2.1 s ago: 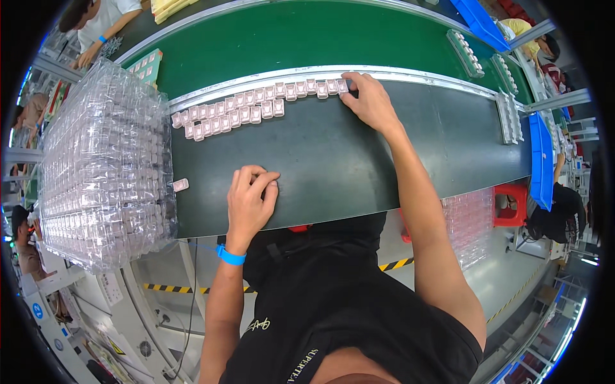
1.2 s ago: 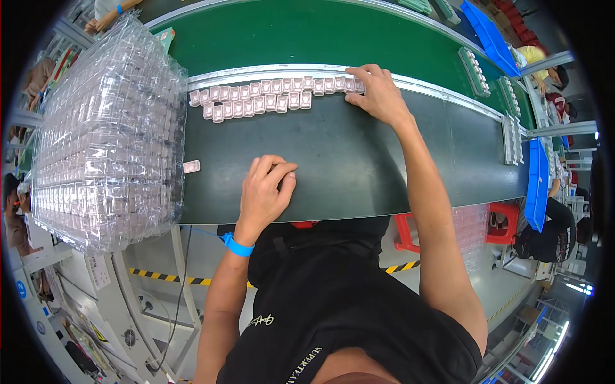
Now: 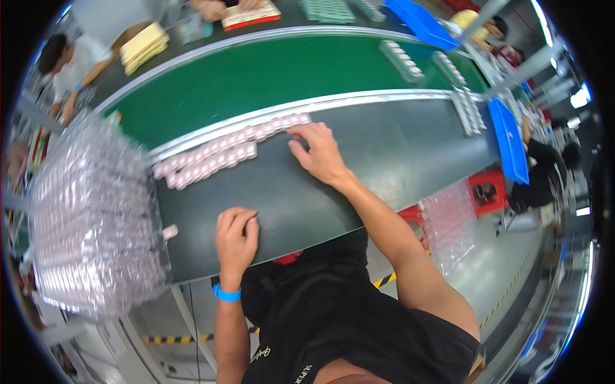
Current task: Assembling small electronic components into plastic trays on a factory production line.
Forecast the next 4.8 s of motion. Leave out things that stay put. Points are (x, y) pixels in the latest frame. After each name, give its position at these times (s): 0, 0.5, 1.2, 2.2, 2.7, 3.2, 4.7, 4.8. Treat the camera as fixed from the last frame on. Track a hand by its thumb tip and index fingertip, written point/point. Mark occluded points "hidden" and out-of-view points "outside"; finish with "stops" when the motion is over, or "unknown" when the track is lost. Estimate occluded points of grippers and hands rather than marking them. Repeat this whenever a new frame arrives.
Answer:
grey metal fixture: (402, 60) (402, 60) (389, 60) (342, 68) stops
thin green strip: hidden hidden hidden (394, 108) (353, 99) (208, 107) (455, 108) (454, 104)
thin green strip: hidden hidden hidden (241, 184) (241, 184) (241, 184) (456, 108) (455, 104)
left hand: (252, 220)/(253, 214) (248, 222)/(248, 219) (255, 216)/(254, 215) (298, 268)/(314, 258) (224, 349)/(222, 352) (241, 372)/outside (251, 223)/(262, 212) (250, 225)/(261, 214)
right hand: (295, 143)/(294, 132) (403, 90)/(411, 82) (391, 72)/(406, 60) (404, 123)/(412, 113) (348, 108)/(350, 97) (235, 101)/(232, 93) (456, 122)/(458, 119) (457, 119)/(458, 115)

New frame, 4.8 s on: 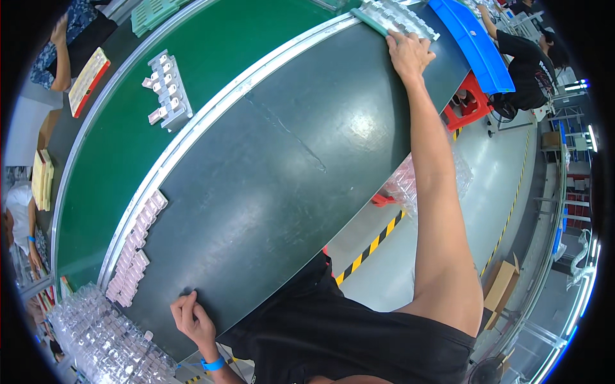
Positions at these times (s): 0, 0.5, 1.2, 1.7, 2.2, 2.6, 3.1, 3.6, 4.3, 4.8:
grey metal fixture: (170, 91) (170, 91) (156, 94) (213, 136) (224, 215) stops
thin green strip: (373, 24) (383, 15) (396, 24) stops
thin green strip: (371, 26) (378, 16) (394, 26) stops
small pink plastic shell: (157, 115) (157, 115) (157, 115) (157, 115) (157, 115) (149, 114) (158, 161) (177, 220) (160, 223) (153, 234)
small pink plastic shell: (149, 84) (149, 84) (149, 84) (149, 84) (149, 84) (149, 84) (133, 102) (154, 248) (143, 259) (143, 259)
left hand: (192, 304)/(192, 293) (202, 302)/(200, 294) (204, 298)/(202, 292) (203, 298)/(202, 294) (205, 298)/(203, 293) (206, 300)/(203, 294) (206, 300)/(202, 295) (205, 298)/(203, 292) (199, 296)/(199, 290) (200, 295)/(198, 289)
right hand: (390, 39)/(390, 32) (373, 12)/(381, 8) (171, 115)/(175, 70) (247, 160)/(250, 111) (189, 185)/(166, 149) (143, 124)/(138, 124) (133, 103)/(144, 87) (165, 240)/(170, 221) (167, 235)/(151, 220) (160, 240)/(150, 231)

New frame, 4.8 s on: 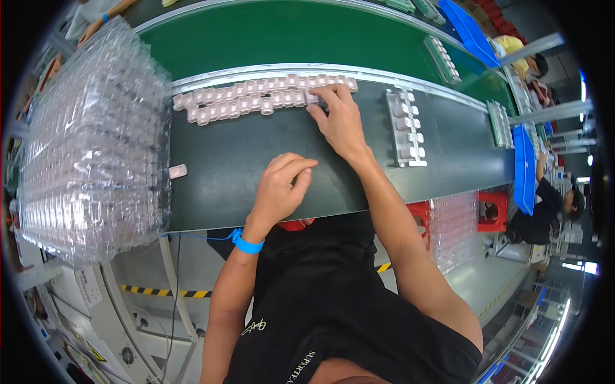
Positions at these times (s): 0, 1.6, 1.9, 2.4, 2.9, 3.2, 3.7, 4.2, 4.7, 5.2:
small pink plastic shell: hidden (335, 157) (338, 159) (338, 158) (337, 158) (337, 158) (337, 158) (337, 158) (330, 153) (317, 125)
small pink plastic shell: hidden (349, 155) (350, 153) (350, 155) (351, 158) (351, 158) (351, 158) (351, 158) (340, 152) (326, 123)
small pink plastic shell: hidden (416, 136) (413, 134) (383, 143) (362, 161) (362, 161) (362, 161) (360, 142) (361, 148) (335, 102)
small pink plastic shell: hidden (413, 121) (413, 121) (413, 121) (411, 119) (408, 118) (384, 156) (368, 154) (370, 151) (342, 105)
left hand: (307, 171)/(312, 164) (329, 144)/(336, 136) (343, 165)/(349, 141) (345, 164)/(350, 148) (342, 169)/(349, 144) (338, 169)/(348, 145) (336, 169)/(348, 145) (338, 168)/(347, 142) (334, 162)/(337, 143) (326, 108)/(327, 93)
right hand: (311, 106)/(313, 93) (357, 152)/(354, 142) (414, 131)/(418, 129) (389, 144)/(385, 131) (412, 116)/(419, 115) (408, 116)/(406, 118) (392, 148)/(388, 145) (368, 159)/(369, 130) (363, 158)/(363, 139) (342, 113)/(343, 95)

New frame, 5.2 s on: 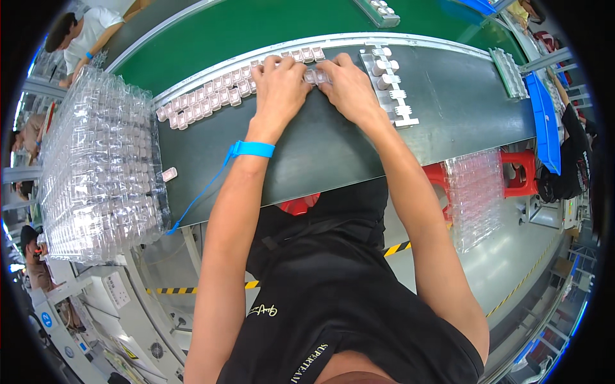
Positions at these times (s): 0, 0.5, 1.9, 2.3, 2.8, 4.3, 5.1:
small pink plastic shell: (296, 102) (278, 79) (286, 74) stops
small pink plastic shell: (305, 99) (288, 76) (297, 71) stops
small pink plastic shell: (310, 76) (298, 71) (307, 68) stops
small pink plastic shell: (321, 77) (308, 69) (318, 67) stops
small pink plastic shell: (384, 82) (384, 82) (384, 82) (381, 79) hidden (280, 151) (280, 151)
small pink plastic shell: (379, 67) (379, 67) (379, 67) (376, 66) (373, 66) (269, 132) (287, 148)
small pink plastic shell: (393, 65) (393, 65) (393, 65) (399, 64) hidden (316, 116) (325, 134)
small pink plastic shell: (386, 52) (386, 52) (386, 52) (386, 52) (389, 54) (303, 132) (307, 136)
left hand: (305, 83)/(303, 69) (287, 87)/(282, 74) (361, 86)/(361, 77) (383, 84)/(384, 76) (374, 68)/(370, 60) (271, 132)/(276, 128) (286, 160)/(283, 136)
right hand: (324, 85)/(320, 67) (310, 78)/(308, 64) (399, 58)/(401, 56) (401, 55)/(396, 55) (382, 53)/(386, 52) (308, 120)/(309, 119) (319, 141)/(309, 119)

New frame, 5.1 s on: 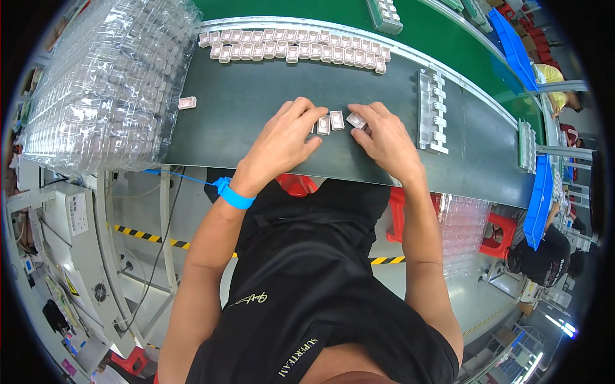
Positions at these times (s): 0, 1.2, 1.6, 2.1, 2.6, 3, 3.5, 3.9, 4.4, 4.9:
small pink plastic shell: (337, 120) (326, 121) (329, 127) (311, 92) (35, 148) (37, 119) hidden hidden hidden hidden
small pink plastic shell: (324, 125) (323, 128) (337, 133) (330, 97) (62, 119) (52, 102) (31, 114) (31, 123) hidden hidden
small pink plastic shell: (356, 121) (340, 117) (345, 120) (322, 85) hidden hidden hidden hidden hidden hidden
left hand: (316, 136)/(324, 112) (308, 128)/(326, 109) (321, 132)/(338, 112) (287, 113)/(300, 98) (292, 108)/(302, 96) (297, 103)/(306, 92) (314, 103)/(323, 96) (325, 102)/(334, 95) (325, 104)/(334, 98) (295, 110)/(302, 102)
right hand: (355, 131)/(353, 108) (335, 124)/(347, 117) (350, 126)/(360, 120) (333, 92)/(347, 87) (50, 116)/(68, 77) (46, 101)/(60, 71) (30, 121)/(39, 94) unknown

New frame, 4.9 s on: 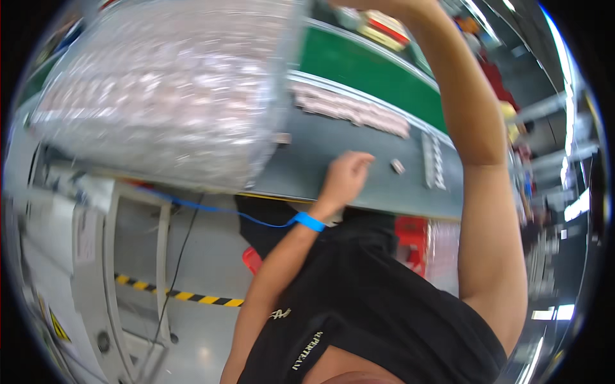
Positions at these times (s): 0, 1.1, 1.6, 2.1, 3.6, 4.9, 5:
grey metal fixture: (433, 160) (433, 160) (433, 160) (437, 158) (489, 186) (523, 176) (523, 176)
small pink plastic shell: (398, 167) (414, 147) (405, 136) (412, 137) hidden hidden hidden
left hand: (361, 164)/(367, 158) (348, 152)/(350, 145) (352, 153)/(355, 145) (353, 142)/(356, 132) (315, 142)/(318, 136) (355, 143)/(356, 140) (358, 142)/(358, 140)
right hand: outside (406, 151)/(414, 144) (401, 140)/(407, 135) (422, 155)/(433, 147) (492, 188)/(496, 187) (386, 245)/(394, 244) (391, 305)/(403, 287)

